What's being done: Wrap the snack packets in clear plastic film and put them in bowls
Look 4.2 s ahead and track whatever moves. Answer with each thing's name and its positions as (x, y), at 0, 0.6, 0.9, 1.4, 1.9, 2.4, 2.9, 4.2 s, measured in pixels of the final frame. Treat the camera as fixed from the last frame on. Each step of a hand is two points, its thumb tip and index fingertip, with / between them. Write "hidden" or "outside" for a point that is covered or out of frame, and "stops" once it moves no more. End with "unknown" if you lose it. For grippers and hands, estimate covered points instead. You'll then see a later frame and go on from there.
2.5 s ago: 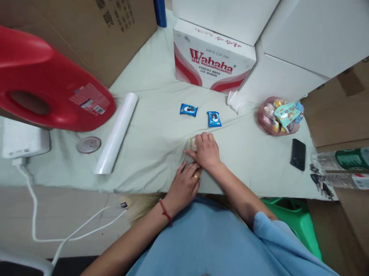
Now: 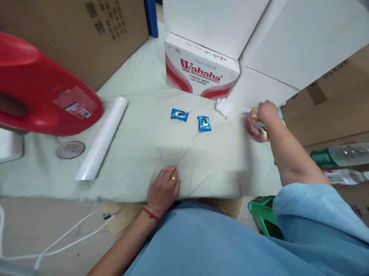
clear plastic film sheet: (224, 108) (226, 109) (223, 126) (200, 137) (201, 138) (205, 134) stops
left hand: (176, 177)/(182, 173) (174, 177)/(179, 175) (184, 156)/(187, 157) (198, 137)/(192, 138) (202, 144)/(201, 147) (195, 136)/(190, 139) (197, 141)/(192, 139) (196, 136)/(194, 141)
right hand: (258, 108)/(257, 109) (234, 115)/(233, 114) (227, 129)/(229, 129) (208, 136)/(209, 134) (204, 140)/(203, 142) (219, 137)/(220, 138) (217, 135)/(216, 138) (226, 130)/(222, 131)

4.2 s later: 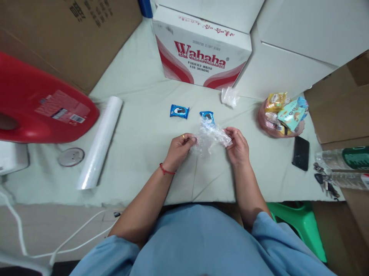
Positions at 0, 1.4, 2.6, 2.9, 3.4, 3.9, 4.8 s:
clear plastic film sheet: (210, 137) (206, 144) (211, 144) (202, 147) (206, 142) (200, 146) (200, 156)
left hand: (198, 138)/(196, 143) (173, 137)/(174, 139) (190, 147)/(190, 152) (170, 152)/(171, 152) (207, 156)/(208, 158) (182, 143)/(182, 140) (177, 156)/(180, 142)
right hand: (234, 130)/(229, 129) (238, 148)/(236, 145) (219, 159)/(213, 159) (225, 164)/(216, 158) (209, 169)/(201, 166) (236, 177)/(227, 172) (230, 168)/(217, 162)

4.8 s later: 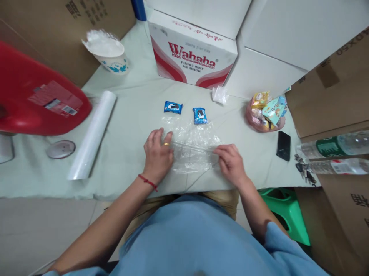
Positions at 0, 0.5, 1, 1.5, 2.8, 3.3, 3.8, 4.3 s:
pink bowl of snacks: (265, 113) (266, 112) (288, 115) (292, 104) (290, 93) stops
blue cookie packet: (200, 116) (200, 116) (200, 116) (200, 116) (200, 116) (200, 116) (199, 102) (174, 106)
left hand: (170, 148)/(173, 135) (177, 154)/(176, 153) (177, 153)/(175, 152) (177, 153)/(174, 152) (180, 153)/(180, 140) (177, 158)/(178, 143) (176, 155)/(174, 139) (175, 155)/(175, 141)
right hand: (221, 158)/(209, 152) (255, 126)/(262, 121) (279, 128)/(281, 126) (281, 113)/(280, 113) (239, 129)/(233, 123) (230, 122)/(227, 121) (196, 103)/(200, 104) (168, 107)/(175, 106)

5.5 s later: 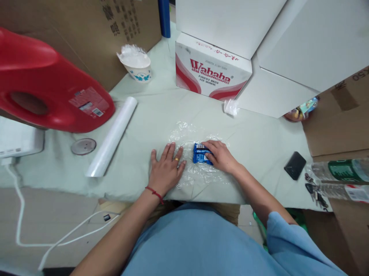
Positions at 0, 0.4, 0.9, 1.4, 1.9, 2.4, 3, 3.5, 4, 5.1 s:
blue cookie packet: (202, 153) (206, 152) (206, 150) (198, 151) (199, 151) (199, 151) (201, 150) (196, 147) (195, 148) (192, 143)
blue cookie packet: (200, 156) (201, 156) (205, 153) (198, 154) (199, 154) (199, 154) (201, 153) (195, 150) (194, 150) (192, 144)
clear plastic film sheet: (199, 157) (198, 157) (197, 157) (197, 156) (198, 158) (199, 145) (200, 145) (195, 147) (197, 149) (193, 142)
left hand: (184, 162)/(183, 148) (184, 162)/(183, 148) (184, 162)/(184, 148) (180, 160)/(179, 144) (169, 172)/(174, 169) (166, 141)/(165, 142) (195, 154)/(201, 148) (184, 153)/(192, 151) (183, 147)/(182, 146) (198, 158)/(204, 157)
right hand: (206, 154)/(201, 144) (206, 161)/(203, 145) (206, 158)/(203, 145) (204, 161)/(203, 143) (221, 178)/(217, 177) (223, 141)/(222, 142) (203, 134)/(203, 131) (201, 155)/(191, 152) (201, 155)/(191, 154) (193, 137)/(192, 138)

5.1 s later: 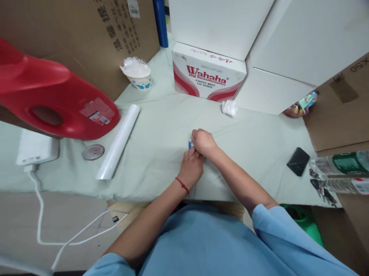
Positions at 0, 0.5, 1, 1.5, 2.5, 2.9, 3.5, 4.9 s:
blue cookie packet: (192, 143) (192, 150) (253, 119) (253, 116) (254, 111) stops
blue cookie packet: (192, 145) (192, 152) (253, 121) (253, 118) (254, 112) stops
clear plastic film sheet: (192, 143) (192, 150) (253, 119) (253, 117) (254, 111) stops
white paper bowl with blue pattern: (139, 76) (139, 76) (139, 76) (139, 76) (170, 84) (213, 139) (210, 151) (304, 120)
crumpled wad of plastic film: (135, 67) (135, 67) (135, 67) (135, 67) (165, 77) (214, 138) (204, 152) (243, 109)
left hand: (199, 158)/(204, 157) (175, 175)/(181, 168) (176, 176)/(181, 168) (178, 165)/(184, 162) (170, 92)/(169, 92) (205, 153)/(208, 151) (197, 162)/(206, 157) (187, 173)/(194, 171)
right hand: (193, 137)/(192, 139) (189, 155)/(191, 147) (257, 120)/(254, 118) unknown

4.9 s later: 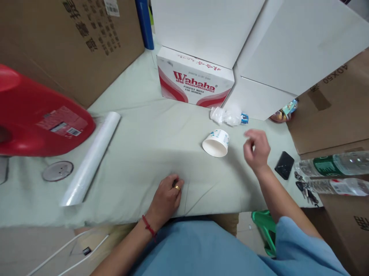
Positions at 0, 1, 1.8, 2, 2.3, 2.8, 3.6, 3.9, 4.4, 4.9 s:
clear plastic film sheet: hidden hidden (224, 136) (202, 146) (200, 149) (200, 142) (198, 143) (214, 137) (201, 138) (195, 144)
left hand: (177, 187)/(184, 184) (175, 184)/(178, 184) (192, 150)/(188, 147) (200, 144)/(197, 141) (197, 147)/(196, 150) (188, 139)/(185, 142) (200, 149)/(193, 143) (191, 142)/(188, 146) (189, 140)/(184, 144) (189, 141)/(182, 145)
right hand: (244, 139)/(240, 132) (263, 115)/(260, 115) (223, 140)/(223, 140) (203, 147)/(202, 148) (204, 146)/(204, 145) (212, 141)/(213, 143) (204, 148)/(203, 151) (218, 140)/(218, 144) (218, 141)/(218, 143) (210, 145)/(211, 145)

